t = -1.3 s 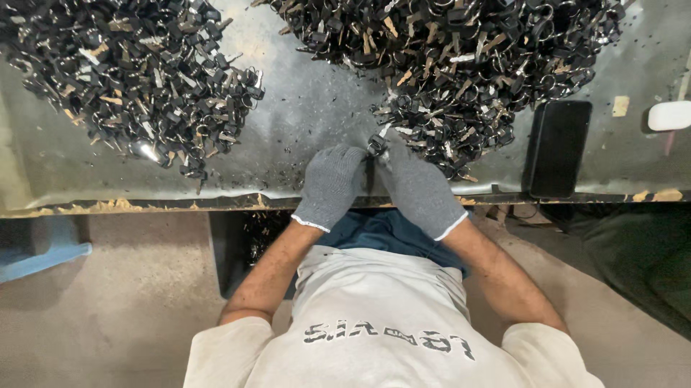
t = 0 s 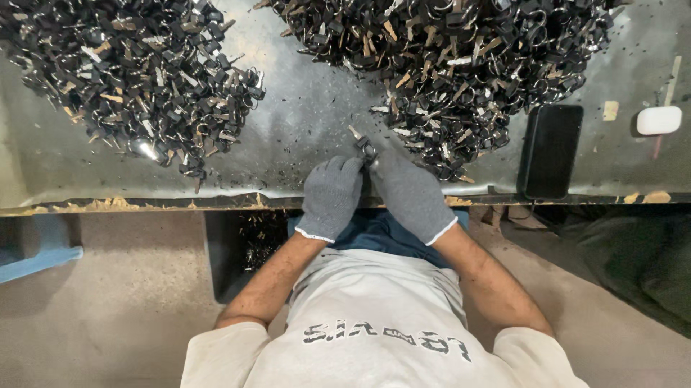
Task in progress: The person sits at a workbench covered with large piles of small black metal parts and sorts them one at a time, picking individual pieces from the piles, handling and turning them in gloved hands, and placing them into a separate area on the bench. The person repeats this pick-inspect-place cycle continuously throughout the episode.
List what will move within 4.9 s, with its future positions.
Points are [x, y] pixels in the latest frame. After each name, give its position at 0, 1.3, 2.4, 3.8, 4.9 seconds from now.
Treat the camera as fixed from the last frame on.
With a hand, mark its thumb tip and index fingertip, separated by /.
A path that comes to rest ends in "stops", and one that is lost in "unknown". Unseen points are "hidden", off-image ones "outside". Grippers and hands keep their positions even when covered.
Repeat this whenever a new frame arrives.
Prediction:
black-headed keys on a ring: [365, 148] [260, 106] stops
black-headed keys on a ring: hidden [387, 100] [371, 156] [373, 154] [367, 154]
left hand: [360, 172]/[358, 161] [384, 129]/[391, 112] [362, 171]/[361, 160] [354, 171]/[362, 150] [357, 179]/[344, 183]
right hand: [380, 171]/[392, 153] [384, 180]/[394, 162] [378, 171]/[387, 157] [375, 174]/[384, 170] [373, 179]/[377, 155]

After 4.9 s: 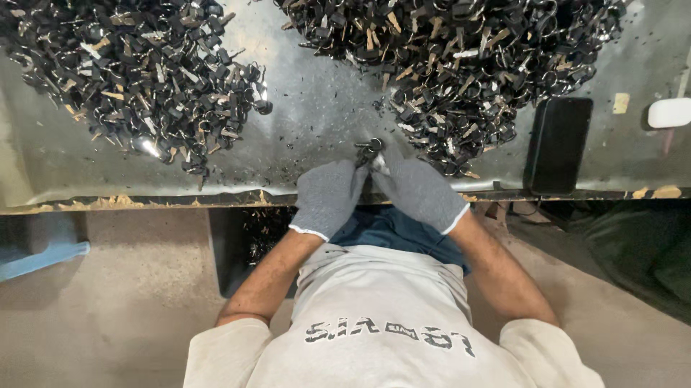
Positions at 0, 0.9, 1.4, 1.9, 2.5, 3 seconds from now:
left hand: [360, 174]/[347, 179] [358, 162]/[361, 145] [363, 163]/[364, 147] [355, 165]/[368, 135] [366, 166]/[355, 163] [365, 168]/[358, 167]
right hand: [377, 175]/[380, 149] [379, 161]/[394, 134] [385, 167]/[394, 154] [382, 163]/[391, 144] [389, 178]/[397, 157] [389, 166]/[398, 137]

